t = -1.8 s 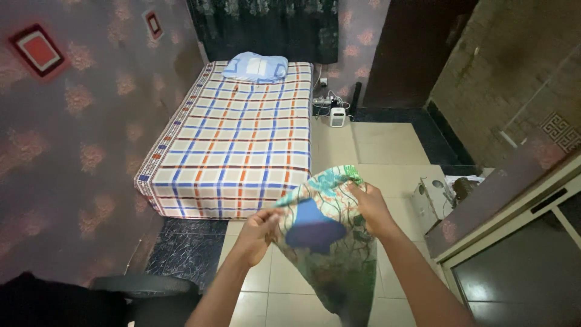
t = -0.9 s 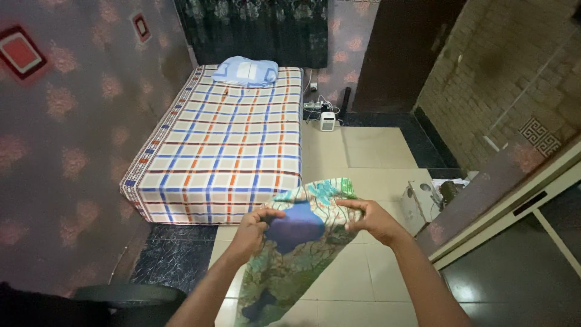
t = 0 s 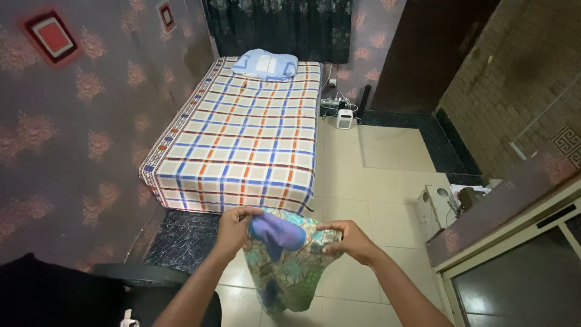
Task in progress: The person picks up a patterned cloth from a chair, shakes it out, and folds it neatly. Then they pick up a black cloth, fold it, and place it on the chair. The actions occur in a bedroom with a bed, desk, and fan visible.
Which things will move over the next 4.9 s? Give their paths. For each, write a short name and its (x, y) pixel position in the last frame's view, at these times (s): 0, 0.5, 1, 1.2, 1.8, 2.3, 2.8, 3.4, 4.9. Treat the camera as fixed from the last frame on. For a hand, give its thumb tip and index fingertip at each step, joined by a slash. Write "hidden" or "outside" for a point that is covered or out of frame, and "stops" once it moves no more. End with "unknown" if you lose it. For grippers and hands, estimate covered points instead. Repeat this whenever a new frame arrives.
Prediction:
green and blue patterned cloth: (286, 254) (297, 263) (303, 259) (305, 250) (322, 247) (306, 269) (312, 271) (307, 265) (304, 275)
left hand: (251, 216)/(260, 214) (269, 249)/(272, 223) (262, 234)/(265, 232) (258, 217)/(261, 227) (288, 250)/(291, 247) (280, 230)/(274, 230) (279, 262)/(283, 241) (271, 253)/(273, 249) (270, 270)/(271, 249)
right hand: (325, 254)/(317, 224) (339, 246)/(327, 230) (352, 234)/(347, 226) (346, 230)/(340, 218) (353, 206)/(355, 211) (344, 250)/(342, 250) (341, 244)/(365, 236) (354, 256)/(348, 244) (334, 273)/(332, 247)

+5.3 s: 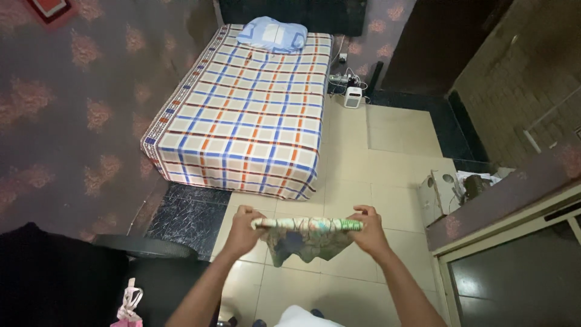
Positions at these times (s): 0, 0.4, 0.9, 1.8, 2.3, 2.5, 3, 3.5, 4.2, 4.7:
green and blue patterned cloth: (307, 237) (310, 237) (322, 256) (296, 251) (297, 241) (292, 244) (290, 279) (286, 280) (268, 279) (274, 269)
left hand: (262, 230)/(263, 218) (264, 206)/(270, 203) (285, 263)/(284, 246) (269, 257)/(272, 232) (264, 235)/(258, 230) (259, 223)/(256, 231) (247, 262)/(233, 240) (255, 282)/(240, 240) (237, 288)/(243, 263) (233, 256)/(225, 256)
right hand: (349, 234)/(346, 222) (348, 212)/(348, 213) (350, 215)/(356, 208) (336, 256)/(327, 237) (337, 224)/(341, 214) (334, 216)/(331, 219) (328, 253)/(331, 236) (329, 265)/(334, 241) (312, 271)/(313, 258) (312, 221)/(306, 228)

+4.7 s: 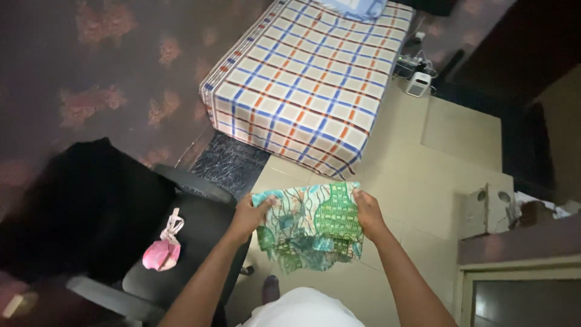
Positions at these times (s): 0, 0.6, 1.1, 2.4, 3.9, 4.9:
green and blue patterned cloth: (308, 224) (302, 239) (285, 241) (277, 232) (232, 247) (172, 221)
left hand: (272, 203)/(263, 201) (271, 241)/(248, 226) (251, 256)/(248, 241) (269, 255)/(247, 261) (201, 241)/(209, 242) (156, 227)/(141, 227)
right hand: (356, 190)/(346, 195) (332, 219)/(334, 182) (318, 229)/(307, 209) (292, 222)/(280, 222) (224, 229)/(226, 225) (184, 218)/(178, 204)

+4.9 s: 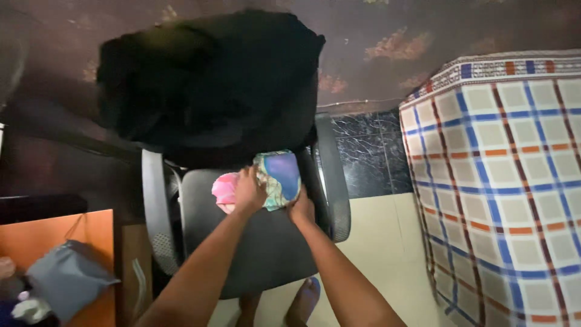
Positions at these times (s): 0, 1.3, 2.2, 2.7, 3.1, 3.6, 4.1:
green and blue patterned cloth: (278, 179) (306, 213) stops
black garment: (211, 84) (359, 218) outside outside outside outside outside
left hand: (264, 184)/(255, 168) (286, 236)/(295, 218) outside outside outside outside outside
right hand: (289, 199)/(299, 181) (371, 312)/(360, 274) outside outside outside outside outside

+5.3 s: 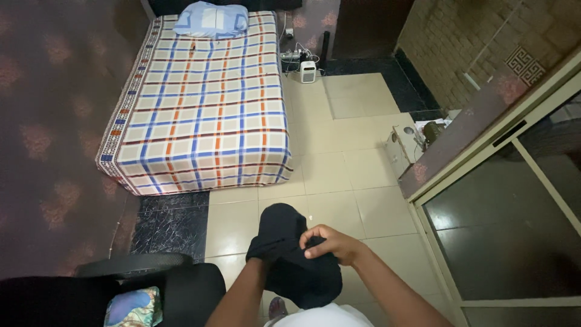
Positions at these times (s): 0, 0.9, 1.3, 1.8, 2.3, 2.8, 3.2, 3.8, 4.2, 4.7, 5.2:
black garment: (292, 256) (314, 255) (295, 251) (338, 231) (353, 232) (349, 237) (351, 232) (312, 246) (320, 263) (330, 248) (318, 226)
left hand: (292, 237)/(293, 240) (324, 223)/(326, 198) (330, 230)/(321, 216) (313, 251)/(316, 238) (318, 228)/(338, 240) (348, 270)/(353, 259) (316, 234)/(326, 235) (332, 229)/(325, 229) (309, 241)/(296, 232) (283, 227)/(284, 231) (300, 215)/(302, 226)
right hand: (309, 254)/(303, 249) (332, 235)/(330, 207) (323, 221)/(318, 215) (377, 192)/(351, 191) (408, 192)/(381, 183) (394, 198)/(369, 188) (406, 185)/(392, 182) (335, 234)/(324, 221) (331, 235)/(323, 238) (333, 219)/(338, 213) (336, 221)/(342, 220)

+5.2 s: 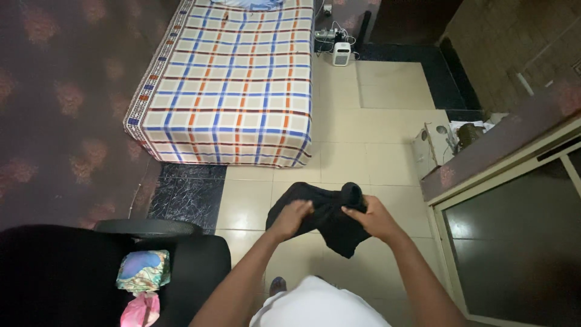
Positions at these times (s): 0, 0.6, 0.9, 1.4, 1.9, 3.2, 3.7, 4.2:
black garment: (325, 215) (342, 243) (342, 243) (333, 250) (319, 227) (343, 249) (361, 250) (343, 242)
left hand: (307, 202)/(308, 214) (320, 238)/(320, 227) (319, 228)/(324, 227) (320, 245)/(323, 243) (230, 177)/(235, 194) (320, 242)/(321, 225) (331, 245)/(330, 206) (317, 227)/(312, 218)
right hand: (344, 212)/(350, 213) (337, 223)/(333, 219) (341, 228)/(339, 226) (341, 236)/(340, 234) (375, 214)/(374, 214) (339, 218)/(338, 219) (347, 242)/(339, 226) (368, 223)/(363, 204)

